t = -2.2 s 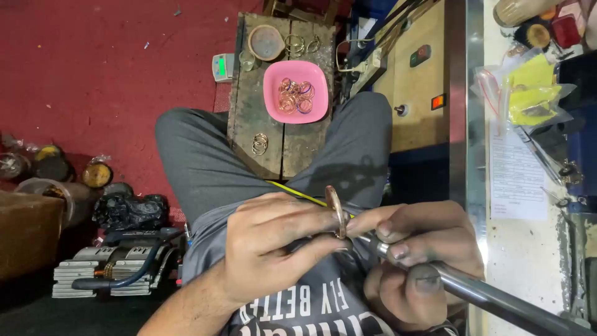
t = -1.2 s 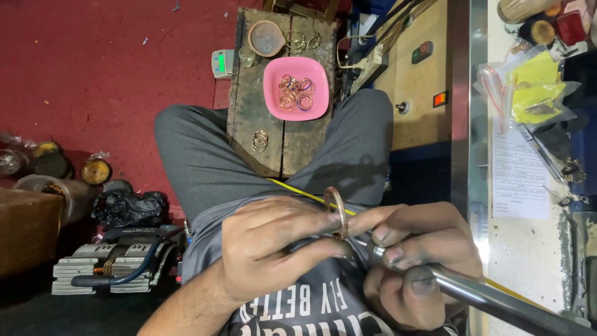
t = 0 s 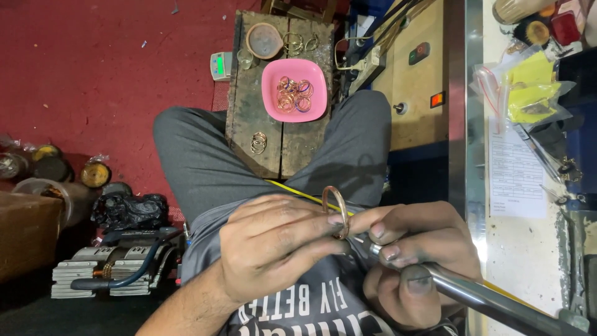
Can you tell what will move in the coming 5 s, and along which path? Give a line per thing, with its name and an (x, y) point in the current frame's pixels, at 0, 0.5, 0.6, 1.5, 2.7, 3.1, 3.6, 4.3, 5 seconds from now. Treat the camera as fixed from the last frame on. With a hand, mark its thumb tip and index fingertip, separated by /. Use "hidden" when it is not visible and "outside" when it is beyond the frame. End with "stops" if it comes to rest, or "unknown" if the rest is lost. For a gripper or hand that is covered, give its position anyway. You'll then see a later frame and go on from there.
steel rotary tool handpiece: (452, 283) (452, 283) (450, 283) (456, 276) (451, 277) (456, 279) (449, 273) (442, 284) (441, 287)
left hand: (345, 247)/(337, 224) (342, 249)/(338, 228) (341, 248)/(336, 229) (349, 248)/(337, 212) (347, 240)/(333, 216) (347, 241)/(335, 217) (347, 242)/(343, 211) (345, 246)/(338, 218) (345, 250)/(336, 224)
right hand: (409, 265)/(395, 266) (421, 275)/(395, 254) (416, 268)/(394, 252) (421, 259)/(401, 245) (406, 262)/(380, 246) (413, 263)/(387, 244) (414, 256)/(387, 241) (409, 273)/(392, 260) (411, 275)/(391, 260)

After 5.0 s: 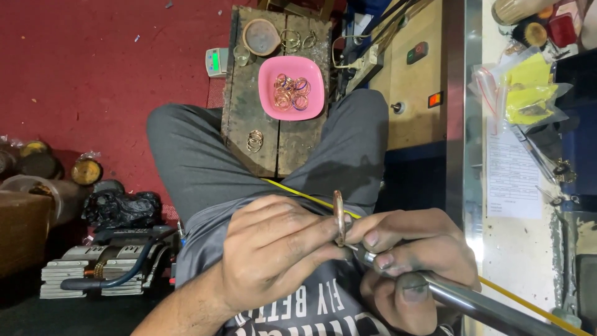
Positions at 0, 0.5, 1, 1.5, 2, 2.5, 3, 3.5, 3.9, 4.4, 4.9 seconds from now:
rose-gold metal hoop: (340, 217) (338, 218) (333, 220) (322, 225) (320, 224) (317, 225) stops
steel rotary tool handpiece: (446, 292) (444, 290) (444, 288) (441, 283) (438, 280) (434, 279) stops
right hand: (417, 281)/(394, 264) (421, 280)/(398, 263) (420, 276)/(395, 262) (419, 272)/(395, 260) (412, 267)/(390, 256) (415, 265)/(392, 253) (402, 259)/(380, 253) (401, 259)/(380, 253) (401, 260)/(378, 251) (397, 258)/(374, 249) (402, 259)/(379, 253)

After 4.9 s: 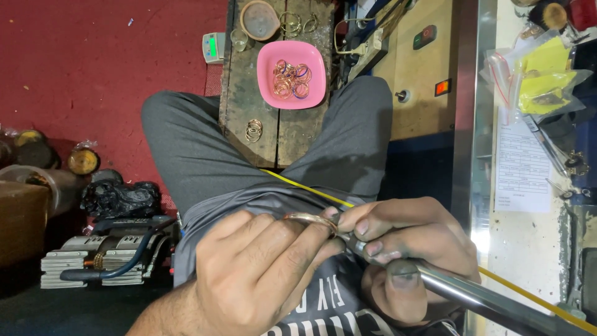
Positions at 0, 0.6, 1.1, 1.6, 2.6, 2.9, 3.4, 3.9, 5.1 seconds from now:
rose-gold metal hoop: (312, 221) (314, 219) (317, 217) (320, 217) (325, 217) (316, 222) (309, 230) stops
steel rotary tool handpiece: (437, 280) (438, 284) (440, 286) (438, 287) (440, 289) (443, 298) stops
left hand: (341, 245)/(330, 223) (341, 246)/(330, 220) (340, 249)/(329, 226) (340, 252)/(330, 224) (340, 254)/(331, 227) (335, 250)/(327, 234) (322, 253)/(326, 236) stops
right hand: (405, 260)/(381, 251) (407, 265)/(381, 254) (409, 267)/(383, 256) (405, 265)/(380, 259) (404, 270)/(380, 260) (404, 279)/(386, 270) (408, 274)/(383, 270) (409, 273)/(382, 268) (389, 286)/(378, 270)

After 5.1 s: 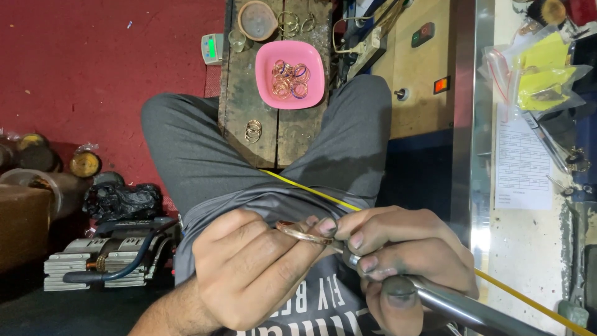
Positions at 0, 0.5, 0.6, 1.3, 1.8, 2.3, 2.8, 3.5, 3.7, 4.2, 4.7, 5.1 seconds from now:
rose-gold metal hoop: (303, 233) (304, 234) (304, 233) (304, 233) (302, 232) (300, 230) (304, 228) (311, 222) (311, 223) (310, 222) (304, 227) (307, 228)
left hand: (314, 251)/(323, 234) (332, 249)/(325, 233) (331, 250)/(324, 232) (334, 250)/(325, 234) (336, 245)/(323, 234) (334, 247)/(317, 231) (336, 248)/(321, 233) (335, 254)/(318, 236) (335, 254)/(319, 234) (335, 257)/(316, 235) (335, 252)/(319, 236) (339, 246)/(325, 234)
right hand: (384, 284)/(374, 268) (404, 266)/(376, 264) (370, 262)/(377, 262) (391, 283)/(376, 265) (400, 275)/(382, 260) (391, 271)/(366, 259) (393, 264)/(373, 259) (393, 269)/(376, 265) (395, 271)/(373, 270) (392, 271)/(372, 267) (391, 269)/(371, 260) (399, 267)/(372, 253)

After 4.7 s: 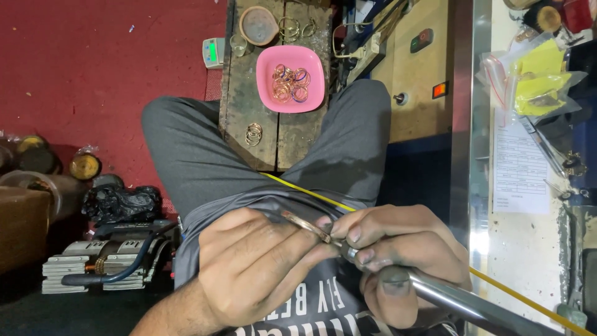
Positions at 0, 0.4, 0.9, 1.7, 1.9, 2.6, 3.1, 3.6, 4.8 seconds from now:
rose-gold metal hoop: (306, 226) (309, 226) (309, 226) (313, 220) (314, 219) (317, 218) (311, 221) (305, 224) (313, 216)
steel rotary tool handpiece: (429, 287) (432, 283) (433, 280) (434, 280) (435, 286) (436, 285) (433, 284) (427, 282) (460, 283)
right hand: (392, 265)/(372, 258) (400, 263)/(373, 251) (398, 259)/(372, 247) (395, 261)/(371, 249) (398, 266)/(372, 253) (398, 267)/(374, 254) (392, 268)/(371, 254) (385, 264)/(363, 249) (422, 268)/(404, 252)

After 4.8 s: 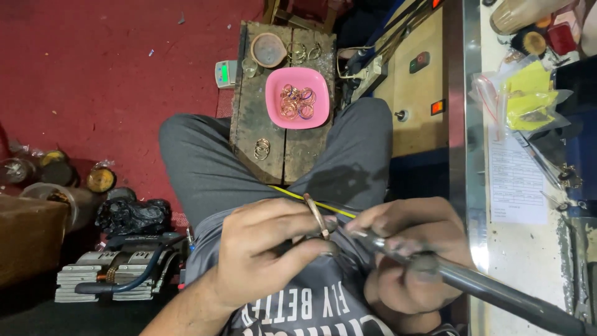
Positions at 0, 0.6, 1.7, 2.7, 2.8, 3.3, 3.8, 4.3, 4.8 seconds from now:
steel rotary tool handpiece: (450, 273) (442, 267) (433, 278) (431, 279) (430, 279) (430, 283) (423, 278) stops
left hand: (332, 247)/(324, 225) (329, 236)/(319, 214) (331, 234)/(323, 217) (333, 238)/(327, 219) (332, 239)/(329, 216) (329, 241)/(328, 226) stops
right hand: (415, 259)/(400, 247) (402, 244)/(408, 228) (407, 267)/(375, 248) (402, 263)/(373, 252) (400, 262)/(372, 252) (403, 268)/(377, 259) (394, 263)/(368, 255) (391, 259)/(365, 254) (390, 258)/(366, 252)

